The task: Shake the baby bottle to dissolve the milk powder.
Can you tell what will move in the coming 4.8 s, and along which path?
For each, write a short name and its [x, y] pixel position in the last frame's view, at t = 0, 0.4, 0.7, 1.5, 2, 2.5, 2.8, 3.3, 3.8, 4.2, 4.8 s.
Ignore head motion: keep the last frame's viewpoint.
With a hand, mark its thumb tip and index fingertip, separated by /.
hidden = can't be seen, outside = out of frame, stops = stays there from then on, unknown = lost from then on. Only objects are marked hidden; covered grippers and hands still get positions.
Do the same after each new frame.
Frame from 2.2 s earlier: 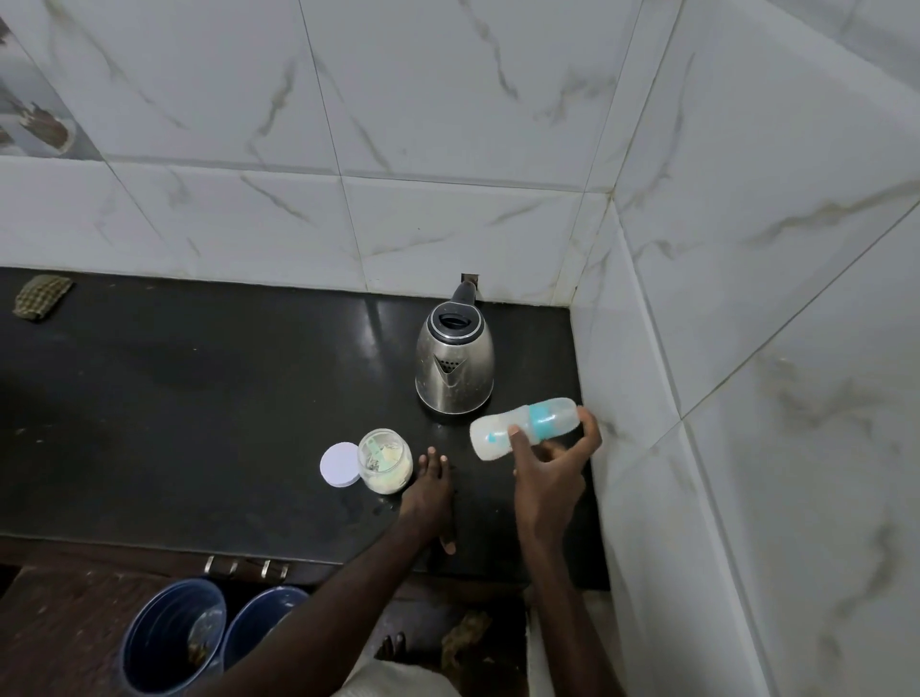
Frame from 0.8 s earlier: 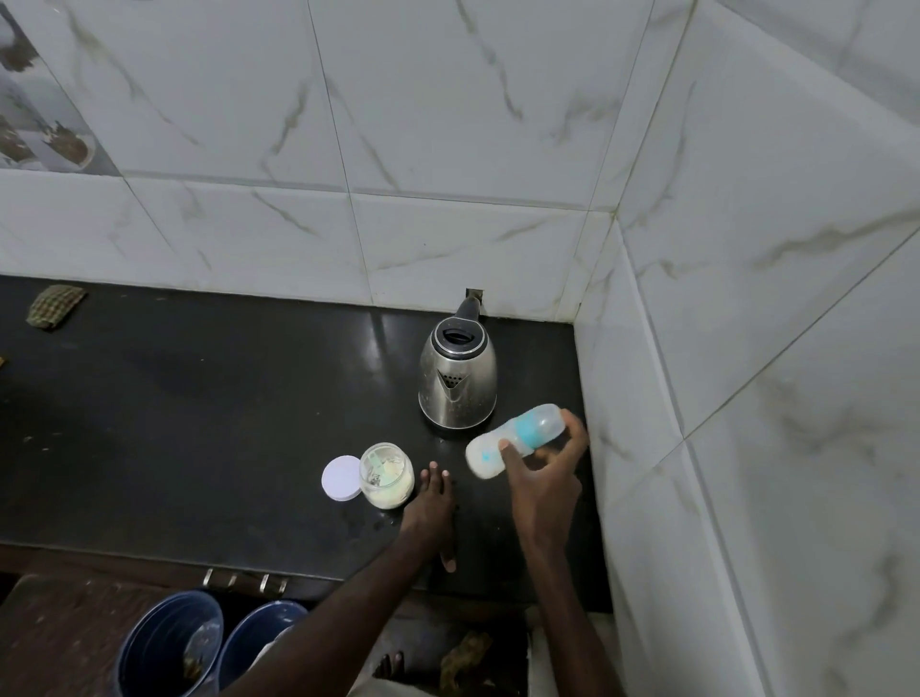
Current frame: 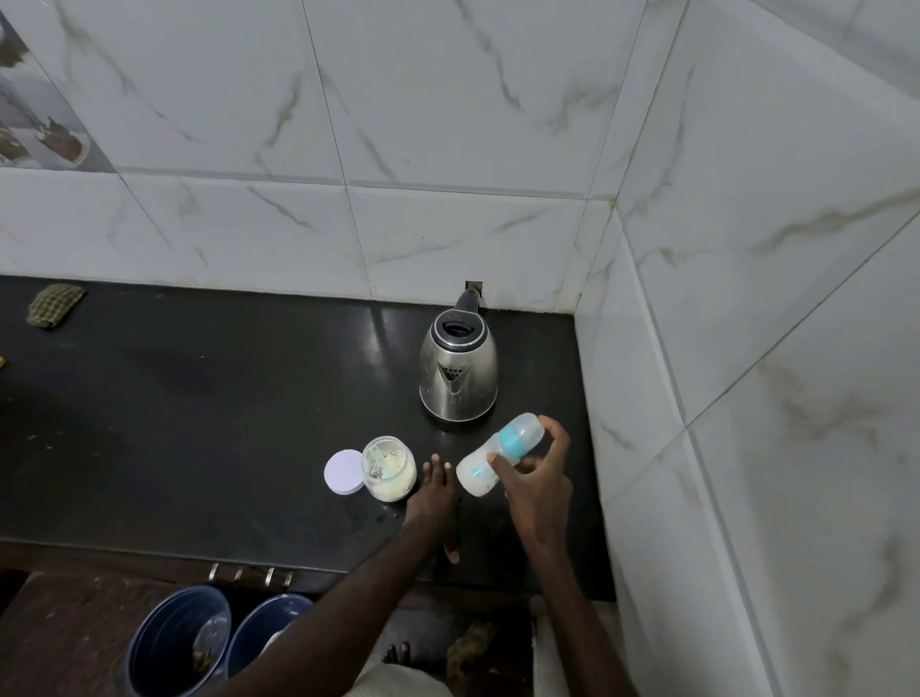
baby bottle with teal collar: [500, 454] [505, 442] [502, 451] [526, 430] [512, 449] [518, 447] [513, 452] [526, 439] [503, 459] [527, 449] [510, 453]
right hand: [495, 453]/[546, 420] [500, 440]/[555, 412] [495, 449]/[547, 417] [522, 428]/[581, 409] [506, 446]/[558, 414] [509, 449]/[562, 418] [502, 454]/[554, 423] [520, 437]/[577, 421] [501, 454]/[550, 430] [521, 443]/[576, 431] [510, 447]/[557, 428]

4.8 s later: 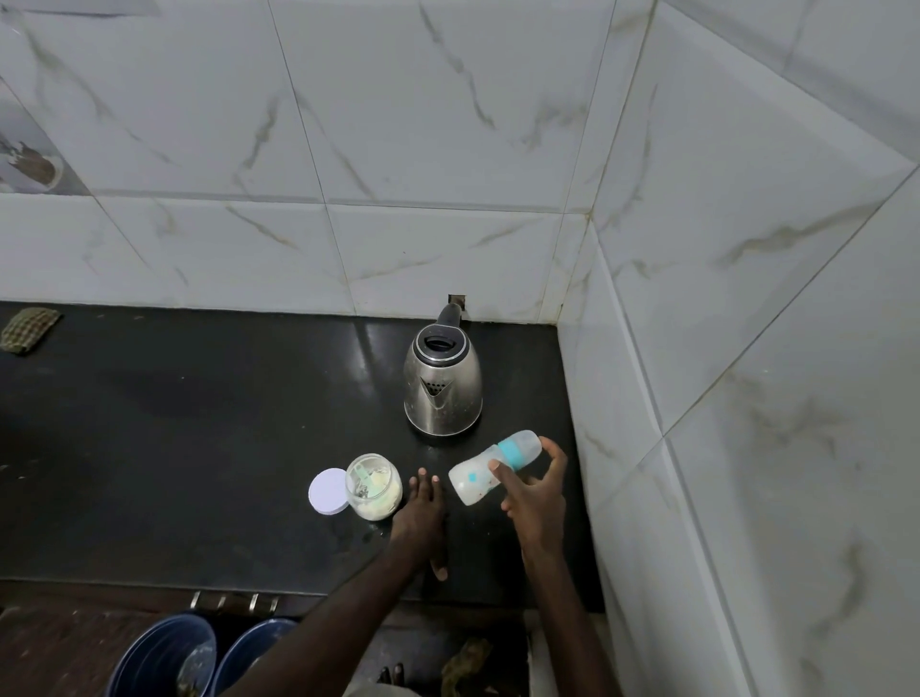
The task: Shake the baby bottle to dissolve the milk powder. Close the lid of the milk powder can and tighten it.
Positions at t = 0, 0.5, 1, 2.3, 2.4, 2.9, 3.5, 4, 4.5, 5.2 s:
baby bottle with teal collar: [494, 467] [493, 471] [494, 462] [486, 479] [482, 484] [471, 495] [466, 471] [459, 444] [454, 437] [451, 439]
round white jar lid: [329, 492] [329, 492] [329, 492] [329, 492] [329, 492] [329, 492] [329, 492] [336, 493] [343, 494] [346, 450]
left hand: [443, 573]/[430, 469] [442, 577]/[429, 471] [443, 575]/[432, 471] [440, 567]/[430, 471] [441, 572]/[431, 471] [439, 552]/[428, 474] [432, 498]/[440, 473] [336, 458]/[355, 411] [338, 522]/[348, 464] [357, 460]/[344, 423]
right hand: [494, 461]/[540, 440] [484, 473]/[536, 441] [491, 461]/[543, 434] [470, 497]/[502, 456] [464, 507]/[496, 464] [462, 530]/[482, 479] [461, 501]/[479, 460] [454, 461]/[472, 434] [450, 456]/[480, 429] [369, 529]/[395, 456]

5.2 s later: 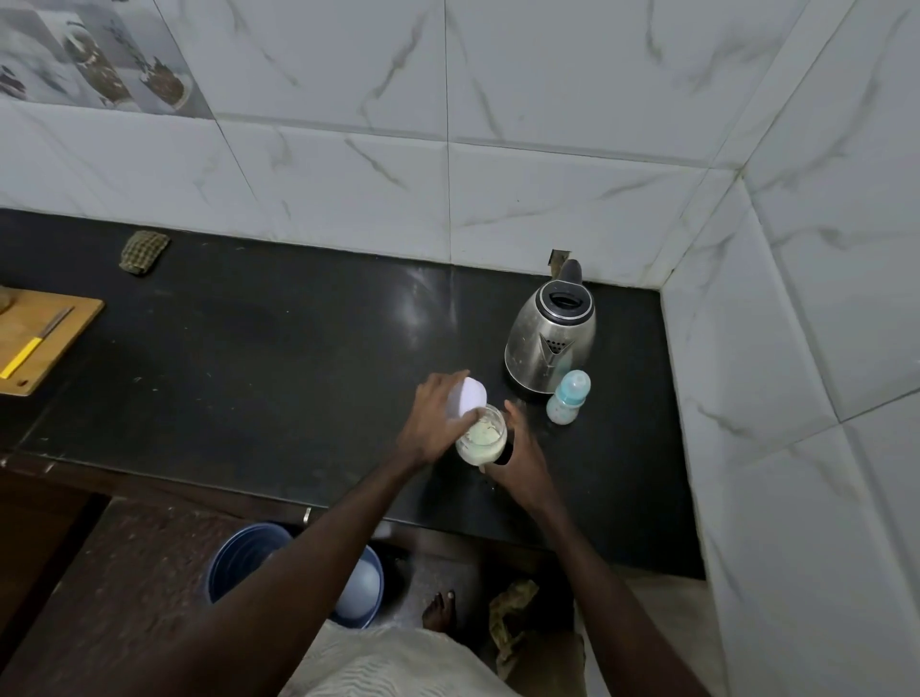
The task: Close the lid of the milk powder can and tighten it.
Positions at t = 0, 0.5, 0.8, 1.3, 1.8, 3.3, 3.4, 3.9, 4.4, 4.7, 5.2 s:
glass jar of milk powder: [482, 437] [489, 448] [479, 447] [477, 451] [483, 450] [480, 446] [483, 446] [470, 444] [471, 444] [470, 442] [514, 397]
round white jar lid: [469, 398] [487, 436] [479, 436] [475, 440] [481, 438] [480, 437] [481, 436] [472, 431] [472, 429] [472, 422] [515, 385]
left hand: [479, 409]/[464, 372] [502, 463]/[485, 400] [499, 472]/[464, 401] [498, 476]/[471, 413] [495, 482]/[469, 418] [497, 481]/[474, 420] [498, 479]/[474, 418] [501, 467]/[474, 416] [499, 467]/[474, 416] [502, 462]/[476, 413] [535, 419]/[504, 379]
right hand: [482, 474]/[506, 409] [497, 474]/[516, 423] [484, 459]/[477, 406] [480, 468]/[463, 419] [484, 417]/[512, 419] [483, 409]/[505, 417] [484, 419]/[507, 416] [466, 444]/[480, 414] [469, 442]/[482, 411] [474, 427]/[489, 418] [556, 407]/[593, 377]

